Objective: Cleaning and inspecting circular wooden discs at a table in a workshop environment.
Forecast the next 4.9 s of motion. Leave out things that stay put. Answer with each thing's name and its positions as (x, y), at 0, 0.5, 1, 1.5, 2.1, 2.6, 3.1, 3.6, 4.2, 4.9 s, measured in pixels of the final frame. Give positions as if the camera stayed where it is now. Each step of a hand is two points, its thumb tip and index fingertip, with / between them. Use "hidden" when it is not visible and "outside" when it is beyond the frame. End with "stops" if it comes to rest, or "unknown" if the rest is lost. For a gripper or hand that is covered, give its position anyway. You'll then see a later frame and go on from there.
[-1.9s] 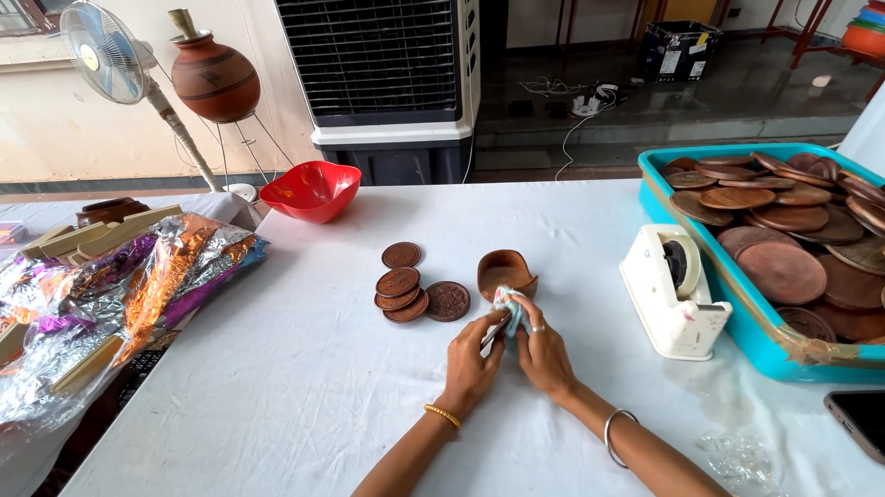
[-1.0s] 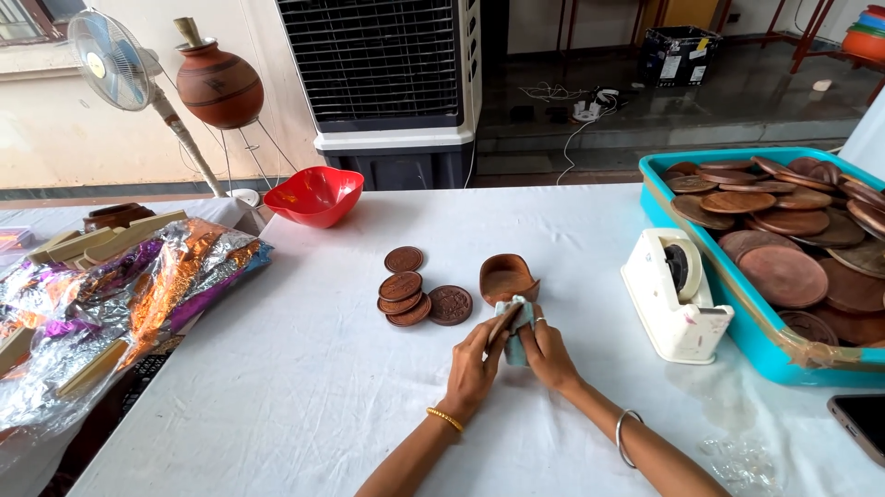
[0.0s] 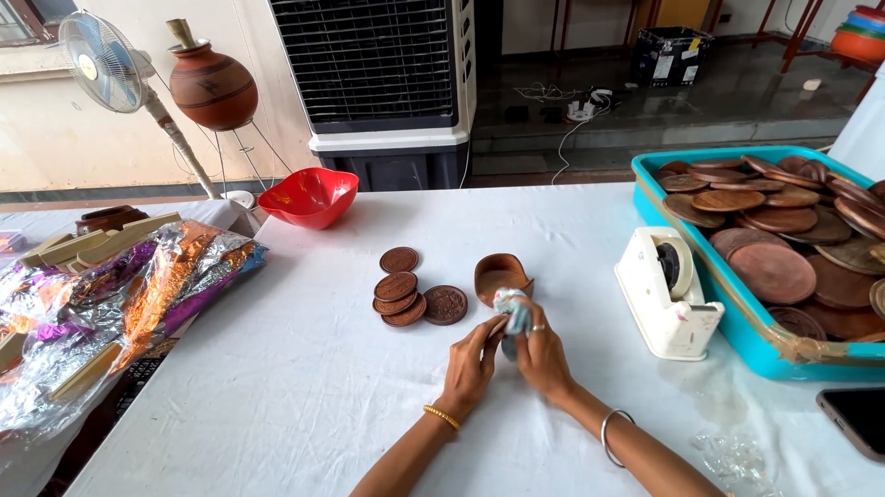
round dark wooden disc: (496, 333) (489, 350) (488, 327) (495, 325) (503, 329) (506, 328) (501, 342) (491, 341) (501, 332) (497, 340)
light blue cleaning cloth: (514, 315) (497, 321) (512, 324) (513, 324) (516, 316) (517, 315) (512, 314) (507, 315) (504, 321) (516, 305)
left hand: (495, 340)/(499, 319) (492, 355)/(494, 337) (493, 335)/(494, 318) (497, 332)/(497, 317) (501, 340)/(506, 312) (500, 342)/(506, 316) (500, 351)/(506, 330) (489, 344)/(494, 320) (493, 342)/(498, 322) (498, 349)/(501, 322)
right hand: (514, 329)/(515, 302) (507, 344)/(495, 320) (512, 327)/(510, 306) (516, 332)/(517, 310) (519, 331)/(523, 303) (520, 334)/(525, 317) (518, 337)/(517, 308) (510, 333)/(514, 310) (510, 341)/(509, 328) (522, 335)/(521, 310)

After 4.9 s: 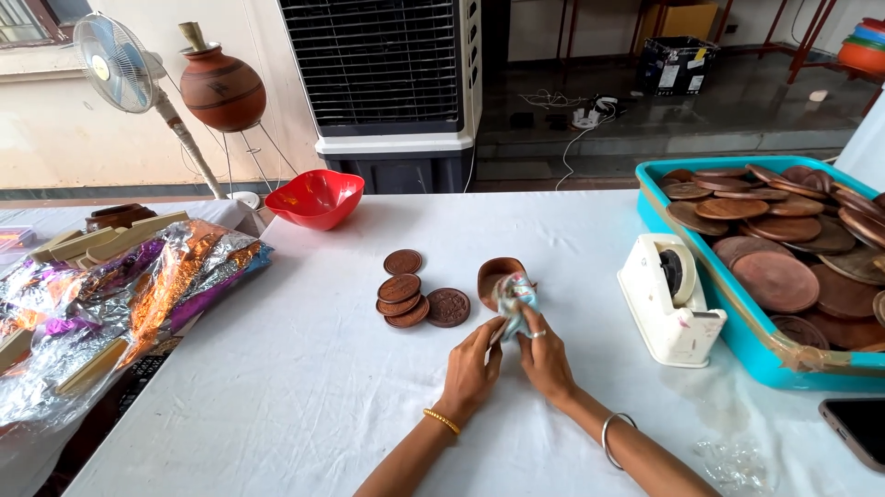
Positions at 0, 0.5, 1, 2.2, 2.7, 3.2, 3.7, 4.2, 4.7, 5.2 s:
round dark wooden disc: (495, 337) (495, 335) (508, 328) (500, 342) (496, 335) (499, 361) (499, 348) (511, 337) (500, 343) (495, 341)
light blue cleaning cloth: (514, 302) (519, 301) (515, 316) (510, 313) (522, 319) (505, 331) (517, 330) (547, 320) (509, 317) (507, 316)
left hand: (496, 346)/(499, 319) (498, 343)/(502, 317) (506, 345)/(509, 314) (501, 356)/(503, 331) (503, 340)/(501, 326) (502, 367)/(501, 362) (505, 354)/(503, 340) (508, 345)/(500, 340) (497, 343)/(494, 314) (499, 346)/(495, 316)
right hand: (520, 333)/(519, 308) (520, 331)/(520, 302) (524, 334)/(525, 314) (516, 341)/(497, 323) (519, 332)/(515, 310) (510, 348)/(490, 336) (523, 338)/(518, 314) (546, 316)/(549, 301) (516, 342)/(503, 311) (524, 339)/(505, 309)

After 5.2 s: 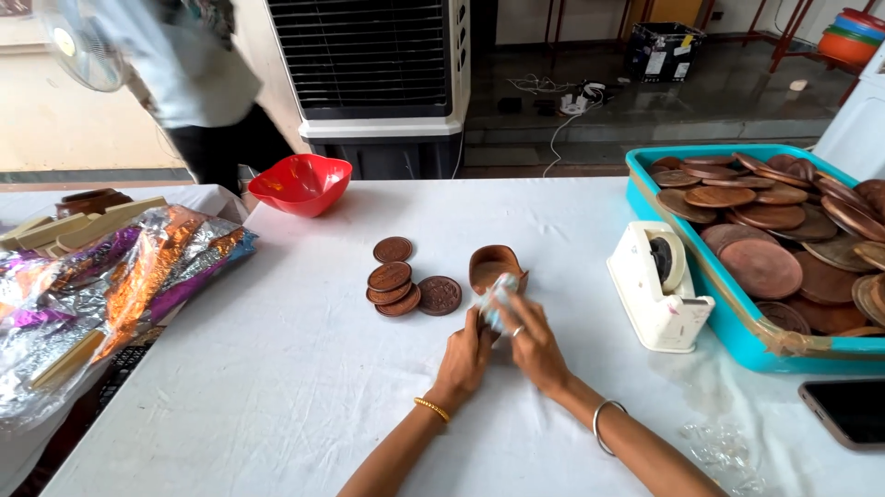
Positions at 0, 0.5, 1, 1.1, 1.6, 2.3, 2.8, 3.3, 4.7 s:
round dark wooden disc: (485, 327) (488, 336) (485, 335) (488, 331) (477, 357) (484, 345) (491, 330) (480, 335) (490, 331)
light blue cleaning cloth: (498, 302) (497, 313) (503, 312) (508, 305) (478, 346) (495, 316) (508, 317) (498, 308) (506, 311)
left hand: (489, 333)/(486, 302) (496, 342)/(485, 300) (493, 344)/(490, 300) (493, 343)/(490, 299) (493, 353)/(497, 337) (494, 347)/(494, 339) (498, 339)/(495, 322) (484, 340)/(483, 323) (492, 334)/(495, 317)
right hand: (514, 325)/(496, 295) (508, 327)/(498, 308) (509, 327)/(506, 306) (509, 328)/(506, 309) (487, 351)/(474, 351) (502, 329)/(495, 308) (507, 318)/(496, 293) (503, 326)/(489, 301) (507, 324)/(497, 293)

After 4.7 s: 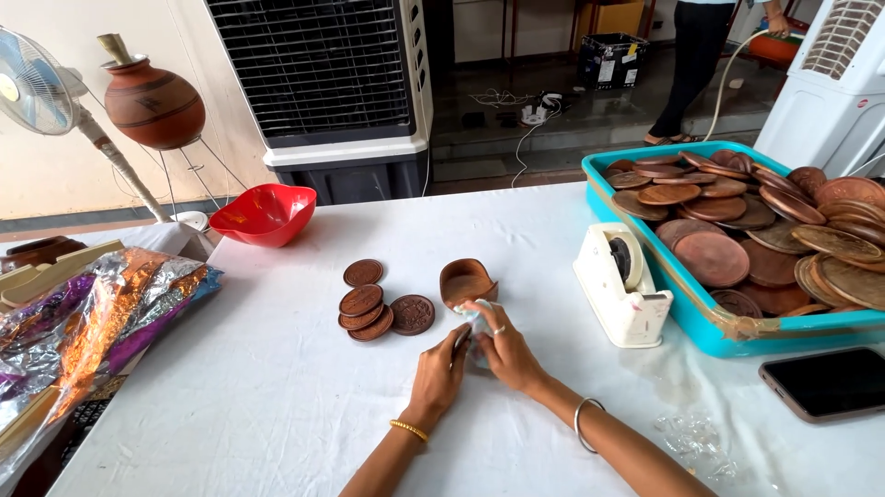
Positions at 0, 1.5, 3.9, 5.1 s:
round dark wooden disc: (462, 344) (458, 332) (444, 353) (468, 337)
light blue cleaning cloth: (476, 322) (478, 319) (449, 337) (481, 306)
left hand: (464, 347)/(466, 329) (461, 342)/(458, 330) outside/(533, 462) (474, 342)/(466, 316)
right hand: (479, 334)/(465, 305) (481, 317)/(476, 299) (450, 357)/(451, 318) (480, 323)/(484, 293)

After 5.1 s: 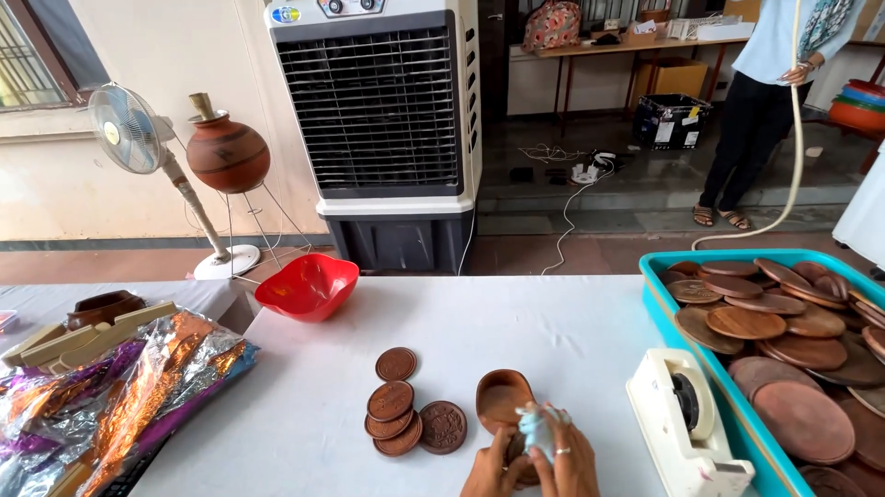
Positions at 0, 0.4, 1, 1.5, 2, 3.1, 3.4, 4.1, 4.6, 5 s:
round dark wooden disc: (517, 453) (507, 475) (508, 483) (510, 476) (523, 463) outside (515, 482) (522, 477) (522, 474) (522, 463)
light blue cleaning cloth: (538, 429) (520, 457) (519, 448) (524, 450) (540, 449) (529, 481) (518, 468) (535, 462) stops
left hand: (525, 463)/(517, 429) (510, 471)/(511, 452) (509, 479)/(514, 457) (513, 481)/(517, 458) (529, 477)/(533, 442) (506, 448)/(550, 444) (490, 441)/(533, 436) (494, 441)/(537, 437) (491, 445)/(531, 434) (489, 442)/(531, 433)
right hand: (535, 449)/(543, 414) (525, 460)/(526, 430) (521, 466)/(522, 438) (529, 459)/(524, 433) (551, 462)/(542, 424) (541, 490)/(520, 457) outside/(513, 470) (546, 489)/(524, 466) (545, 486)/(519, 464) (543, 483)/(523, 458)

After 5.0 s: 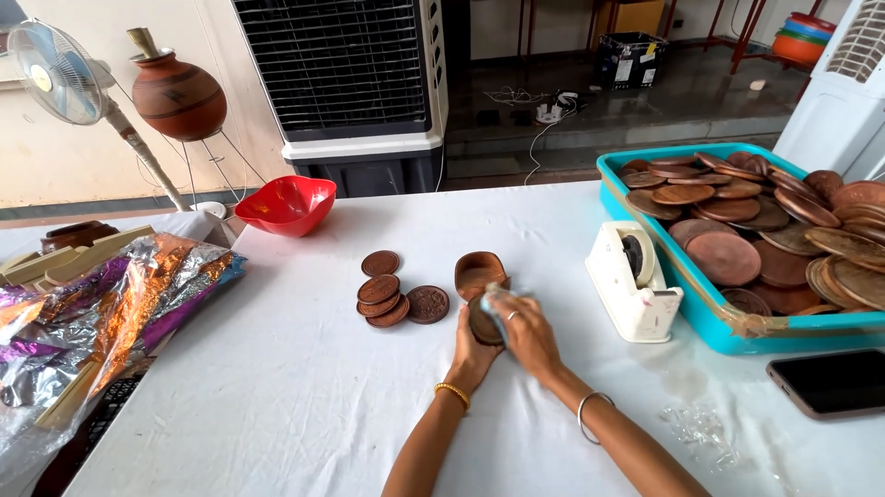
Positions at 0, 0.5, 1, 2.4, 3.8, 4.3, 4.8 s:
round dark wooden disc: (487, 322) (480, 317) (478, 314) (505, 323) (497, 342) (505, 325) (507, 321)
light blue cleaning cloth: (496, 302) (502, 313) (513, 312) (519, 314) (510, 319) (525, 311) (526, 311)
left hand: (458, 303)/(493, 298) (449, 302)/(487, 294) (448, 299)/(484, 294) (511, 340)/(510, 313) (503, 349)/(505, 329) (507, 338)/(512, 307) (510, 334)/(513, 304)
right hand: (501, 320)/(483, 300) (504, 320)/(489, 300) (514, 326)/(494, 311) (524, 313)/(519, 281) (513, 332)/(500, 302) (523, 306)/(518, 303) (528, 308)/(521, 310)

